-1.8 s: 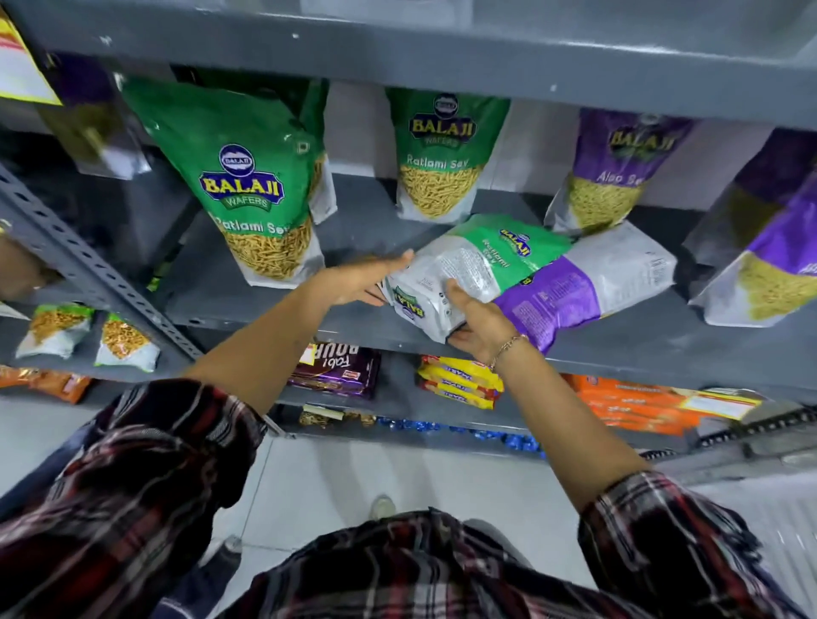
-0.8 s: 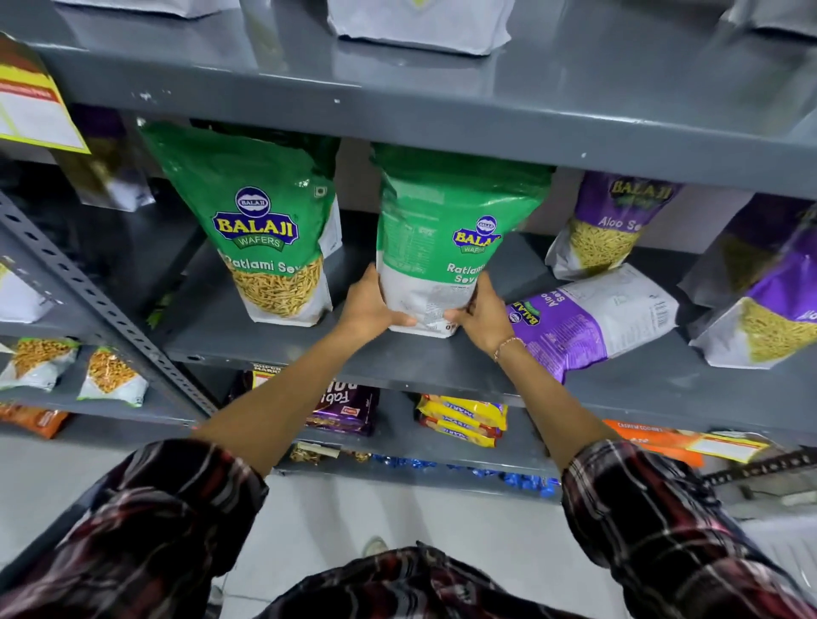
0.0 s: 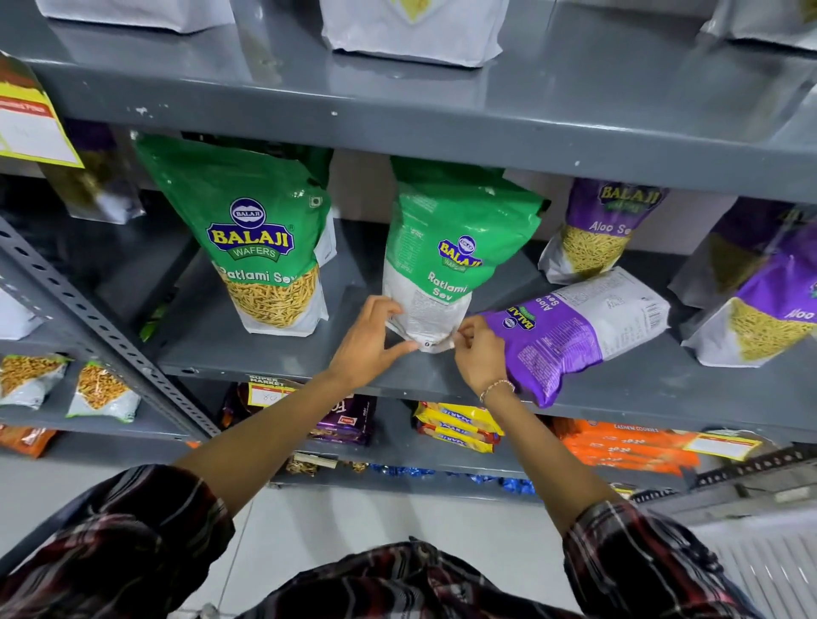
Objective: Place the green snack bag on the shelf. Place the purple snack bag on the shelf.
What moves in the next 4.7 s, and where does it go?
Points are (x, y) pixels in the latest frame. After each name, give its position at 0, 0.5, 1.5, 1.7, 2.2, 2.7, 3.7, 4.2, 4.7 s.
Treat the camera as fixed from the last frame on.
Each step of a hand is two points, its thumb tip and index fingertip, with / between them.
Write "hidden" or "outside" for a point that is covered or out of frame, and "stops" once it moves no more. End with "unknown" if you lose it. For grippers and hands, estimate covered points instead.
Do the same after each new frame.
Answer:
green Balaji Ratlami Sev bag: (449, 262) (438, 271) (431, 262) stops
purple Balaji Aloo Sev bag: (574, 332) (574, 332) (574, 332) (574, 332) (558, 334) (578, 341) (635, 273) (633, 273) (618, 276)
left hand: (417, 344)/(398, 312) (404, 346)/(393, 303) (378, 311)/(386, 291) (373, 315)/(366, 301) (630, 403)/(638, 394) (617, 369)/(603, 369) (623, 325)/(612, 323) (636, 347)/(598, 321) (573, 317)/(572, 290)
right hand: (459, 339)/(460, 333) (475, 335)/(474, 317) (450, 333)/(466, 305) (501, 312)/(503, 285) (606, 287)/(599, 273) (631, 334)/(648, 337) (634, 348)/(650, 316) (635, 375)/(618, 354) (640, 342)/(654, 308)

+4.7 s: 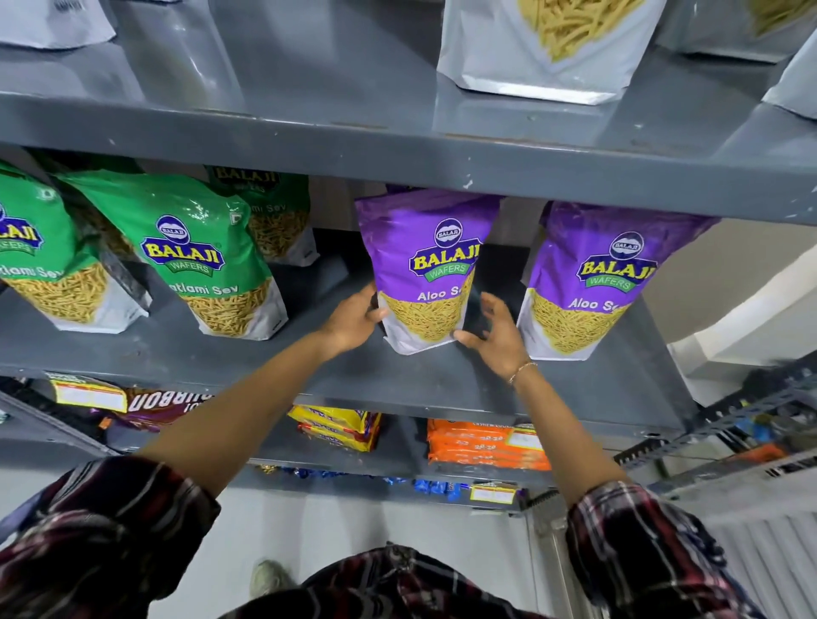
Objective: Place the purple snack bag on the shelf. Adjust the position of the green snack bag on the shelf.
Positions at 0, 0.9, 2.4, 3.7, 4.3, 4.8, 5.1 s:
green Balaji Ratlami Sev bag: (192, 255) (192, 255) (192, 255) (192, 255) (192, 255) (204, 260) (192, 283)
purple Balaji Aloo Sev bag: (426, 268) (425, 270) (421, 318) stops
purple Balaji Aloo Sev bag: (605, 278) (605, 278) (585, 281) (598, 359) stops
left hand: (383, 311)/(390, 284) (403, 342)/(390, 292) (563, 338)/(532, 301) (550, 409)/(528, 378) (183, 329)/(154, 321) (209, 336)/(206, 301) (203, 357)/(198, 321)
right hand: (453, 335)/(479, 301) (444, 344)/(454, 318) (592, 357)/(601, 318) (612, 424)/(643, 412) (266, 352)/(280, 326) (243, 335)/(272, 301) (240, 359)/(270, 323)

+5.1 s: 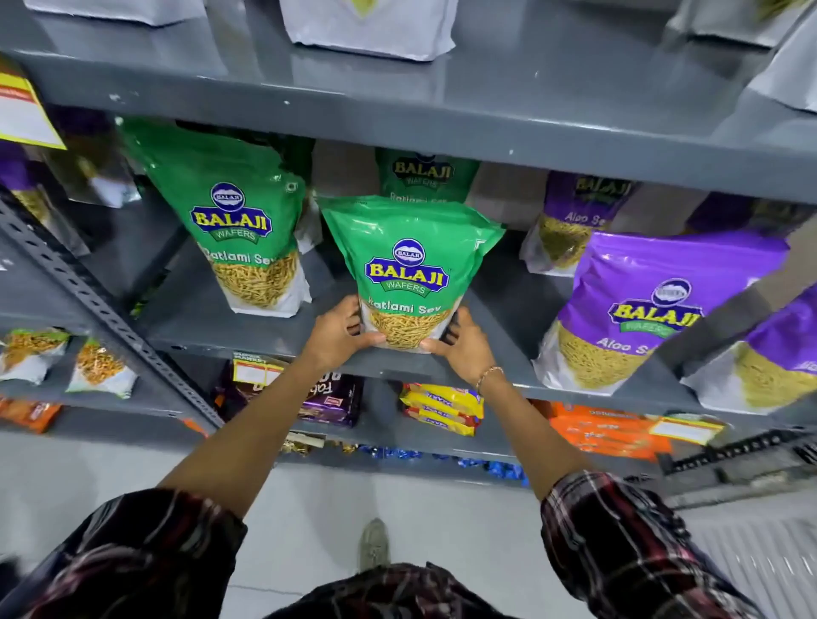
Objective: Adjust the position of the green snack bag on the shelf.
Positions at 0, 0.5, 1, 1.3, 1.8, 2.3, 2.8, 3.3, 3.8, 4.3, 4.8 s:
green Balaji Ratlami Sev bag: (408, 272) (413, 292) (401, 291) (401, 291) (401, 291) (401, 291) (401, 291) (401, 291) (394, 297) (411, 282) (411, 288)
green Balaji Ratlami Sev bag: (232, 219) (232, 219) (232, 219) (258, 222) (251, 250) (230, 256) (226, 254) (219, 252) stops
left hand: (382, 341)/(373, 307) (386, 361)/(374, 324) (254, 309)/(218, 295) (245, 298)/(224, 255) (224, 326)/(212, 290) (229, 350)/(204, 292) (238, 343)/(212, 298) (238, 343)/(213, 296) (296, 367)/(299, 377) (396, 363)/(380, 335) (392, 367)/(374, 324)
right hand: (421, 344)/(439, 311) (426, 365)/(450, 331) (307, 352)/(307, 347) (264, 296)/(299, 260) (257, 324)/(284, 295) (229, 285)/(291, 235) (269, 209)/(271, 193) (158, 163)/(172, 157) (346, 209)/(360, 190) (388, 198)/(397, 189) (386, 204)/(402, 184)

